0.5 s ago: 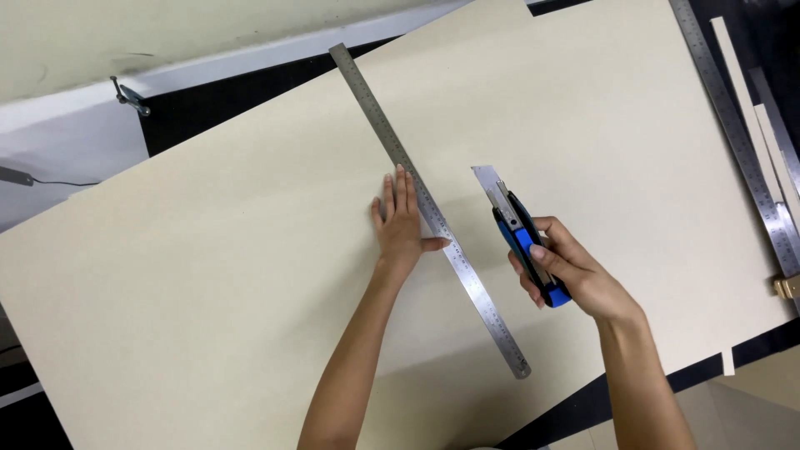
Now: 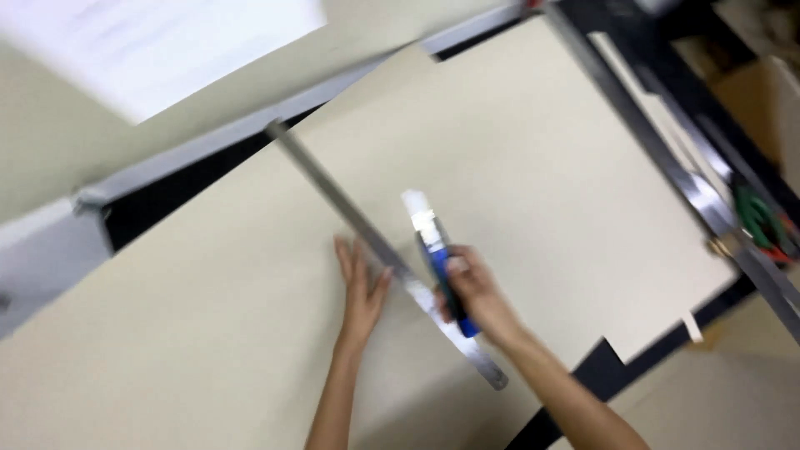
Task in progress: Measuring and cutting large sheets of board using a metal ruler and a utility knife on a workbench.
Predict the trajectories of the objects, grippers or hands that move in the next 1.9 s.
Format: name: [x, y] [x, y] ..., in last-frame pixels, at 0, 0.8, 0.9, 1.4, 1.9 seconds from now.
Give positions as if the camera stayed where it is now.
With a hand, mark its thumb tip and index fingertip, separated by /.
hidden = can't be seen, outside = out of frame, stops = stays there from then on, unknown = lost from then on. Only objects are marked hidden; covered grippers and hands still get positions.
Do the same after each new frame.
blue and black utility knife: [441, 266] [434, 358] [455, 361] [464, 398] [453, 443]
green-handled pliers: [755, 215] [755, 215] [750, 204] [769, 373] outside
left hand: [390, 269]/[356, 237] [437, 358]/[439, 359] [459, 359]/[462, 364] [471, 417]/[473, 404] outside/[457, 429]
right hand: [449, 265]/[438, 252] [687, 204]/[724, 194] [685, 195]/[727, 199] [665, 225]/[632, 215] [508, 411]/[503, 413]

